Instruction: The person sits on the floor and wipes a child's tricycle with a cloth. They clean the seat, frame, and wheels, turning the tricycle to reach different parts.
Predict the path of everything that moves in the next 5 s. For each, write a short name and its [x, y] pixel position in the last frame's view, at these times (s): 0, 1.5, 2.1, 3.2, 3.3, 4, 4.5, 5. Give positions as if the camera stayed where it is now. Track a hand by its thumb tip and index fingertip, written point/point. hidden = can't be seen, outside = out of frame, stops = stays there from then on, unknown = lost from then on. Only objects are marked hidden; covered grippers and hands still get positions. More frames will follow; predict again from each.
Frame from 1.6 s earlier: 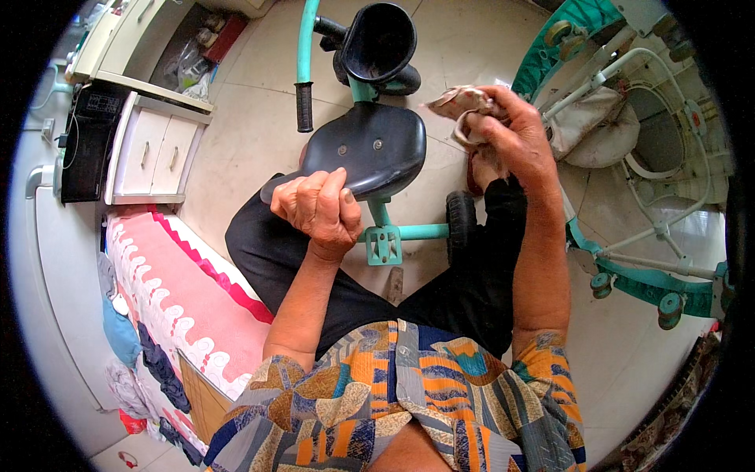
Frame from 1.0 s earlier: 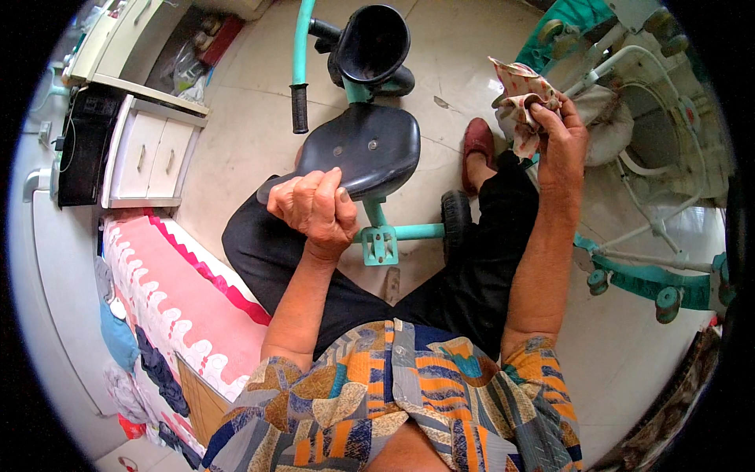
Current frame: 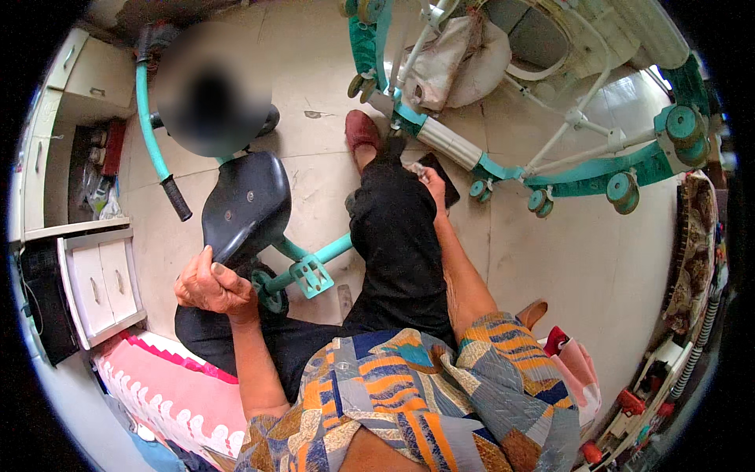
teal and black child's tricycle: [244, 206] [249, 198] [245, 199] [217, 224] stops
beige and pink patterned cloth: [416, 171] [433, 189] [434, 194] [354, 178] [335, 201] [277, 257] [309, 236] [319, 247]
black smartphone: [440, 179] [432, 178] [433, 182] [311, 153] [296, 175] [196, 338] [229, 468] [232, 467]
left hand: [214, 264]/[206, 248] [209, 281]/[197, 259] [212, 282]/[200, 262] [313, 261]/[250, 205] [289, 249]/[232, 201] [168, 346]/[178, 321] [231, 465]/[233, 456] outside
right hand: [411, 178]/[417, 175] [435, 198]/[446, 177] [433, 204]/[449, 184] [355, 215]/[326, 137] [334, 239]/[294, 175] [270, 250]/[258, 237] [301, 228]/[293, 221] [309, 242]/[301, 228]

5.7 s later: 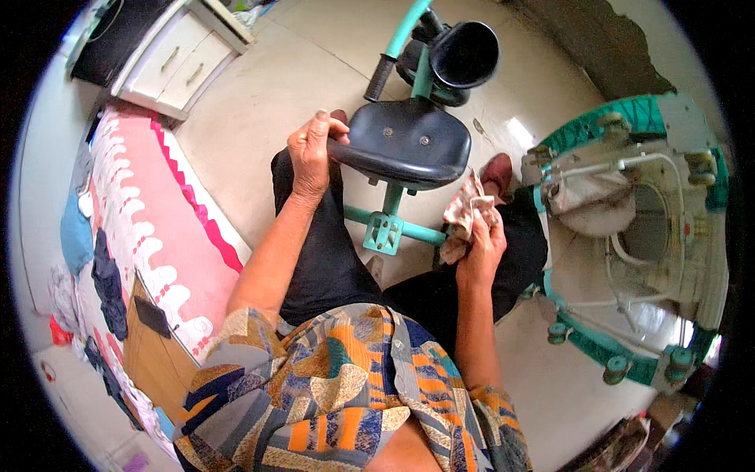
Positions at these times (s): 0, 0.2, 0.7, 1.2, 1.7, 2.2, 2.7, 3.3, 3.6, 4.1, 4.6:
beige and pink patterned cloth: [466, 214] [462, 201] [427, 204] [457, 200] [420, 207] [408, 205] [381, 193] [395, 208] [390, 202] [439, 215] [443, 185]
left hand: [323, 114]/[345, 130] [323, 111]/[346, 131] [323, 110]/[348, 126] [327, 111]/[351, 121] [328, 112]/[352, 126] [330, 112]/[353, 121] [327, 114]/[351, 126] [327, 114]/[351, 125] [329, 112]/[352, 124] [331, 116]/[354, 121] [358, 139]/[357, 116]
right hand: [475, 213]/[478, 199] [466, 205]/[471, 187] [428, 186]/[422, 183] [460, 192]/[455, 192] [424, 193]/[419, 189] [415, 182]/[408, 182] [398, 177]/[388, 179] [407, 188]/[396, 180] [397, 182]/[388, 177] [450, 189]/[434, 183] [455, 166]/[441, 160]

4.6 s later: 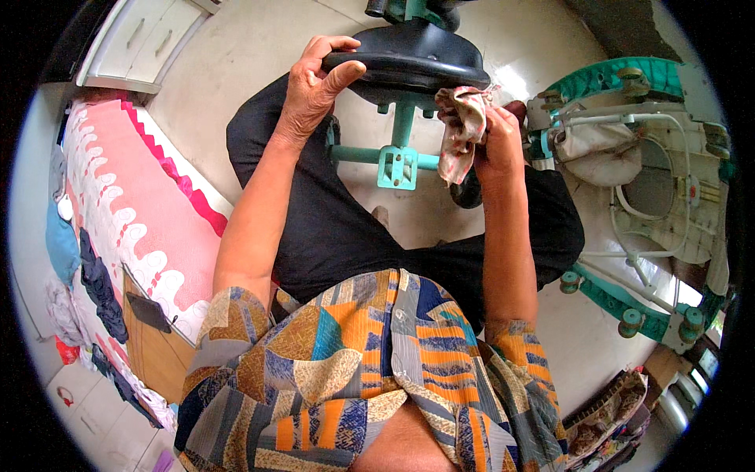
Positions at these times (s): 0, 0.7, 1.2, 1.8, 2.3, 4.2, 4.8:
beige and pink patterned cloth: [461, 125] [436, 150] [401, 157] [404, 179] [383, 157] [416, 172] [412, 181]
right hand: [474, 104]/[457, 98] [438, 153]/[441, 145] [409, 160]/[409, 141] [409, 189]/[408, 173] [392, 168]/[390, 155] [425, 169]/[427, 157] [416, 182]/[418, 176]

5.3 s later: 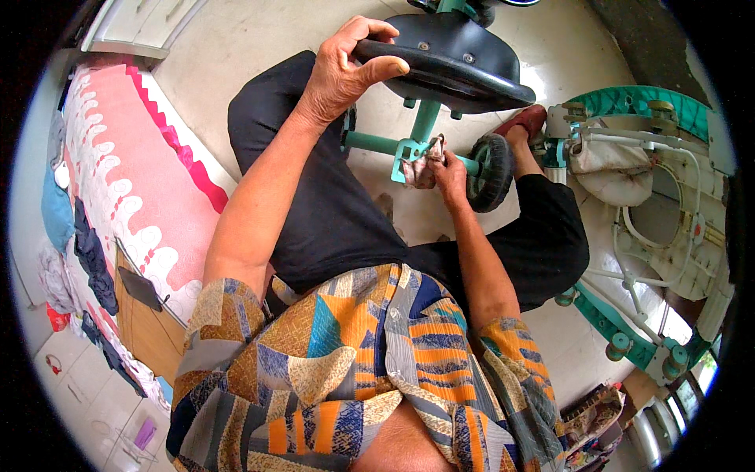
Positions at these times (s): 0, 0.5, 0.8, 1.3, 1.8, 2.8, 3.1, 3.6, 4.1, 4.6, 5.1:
beige and pink patterned cloth: [423, 165] [409, 200] [401, 174] [380, 188] [398, 172] [452, 174] [462, 162] [433, 172] stops
right hand: [429, 159]/[435, 160] [419, 195]/[427, 195] [398, 177]/[411, 169] [395, 190]/[389, 182] [412, 178]/[407, 164] [460, 176]/[465, 164] [463, 175]/[469, 163] [431, 178]/[433, 168] stops

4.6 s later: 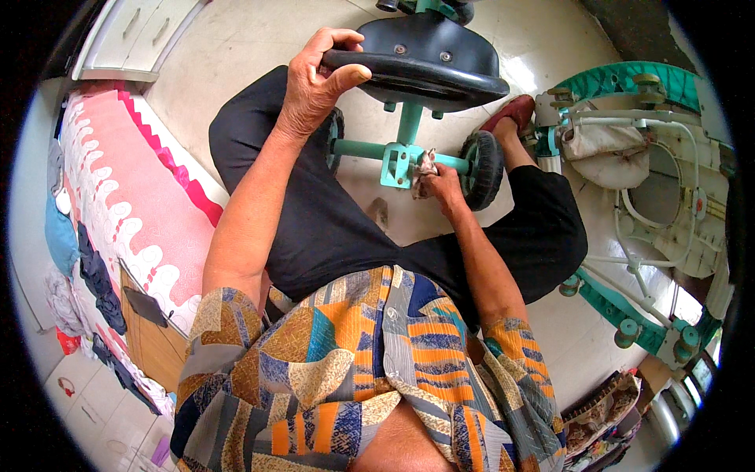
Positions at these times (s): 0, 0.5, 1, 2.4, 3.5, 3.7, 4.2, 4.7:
beige and pink patterned cloth: [423, 172] [425, 169] [423, 157] [422, 173] [416, 183] stops
left hand: [374, 74]/[362, 40] [371, 78]/[359, 42] [371, 71]/[355, 40] [514, 458]/[548, 446] [512, 369]/[539, 356] [511, 369]/[536, 355] [502, 370]/[526, 356] [490, 371]/[513, 358]
right hand: [422, 177]/[418, 169] [422, 174]/[421, 167] [422, 161]/[422, 155] [421, 175]/[423, 175] [410, 181]/[415, 178] [409, 189]/[415, 181] [411, 187]/[413, 180] [412, 179]/[418, 176]

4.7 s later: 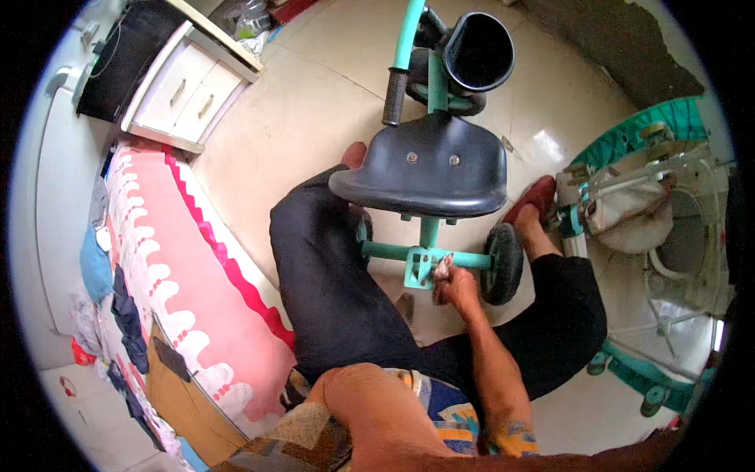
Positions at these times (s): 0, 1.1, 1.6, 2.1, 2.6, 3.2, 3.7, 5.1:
beige and pink patterned cloth: [442, 274] [445, 273] [431, 267] [411, 246] [428, 215] [450, 214] [468, 221] [399, 267]
left hand: [462, 466]/[489, 456] [431, 286]/[432, 255] [398, 251]/[402, 245] [340, 201]/[358, 198] [384, 157]/[378, 128] [331, 204]/[352, 199] [430, 228]/[464, 188] [380, 273]/[355, 270]
right hand: [438, 275]/[444, 271] [443, 284]/[441, 261] [454, 267]/[453, 247] [485, 255]/[473, 252] [484, 230]/[466, 236] [509, 218]/[498, 196] [479, 240]/[470, 219] [431, 275]/[435, 263]

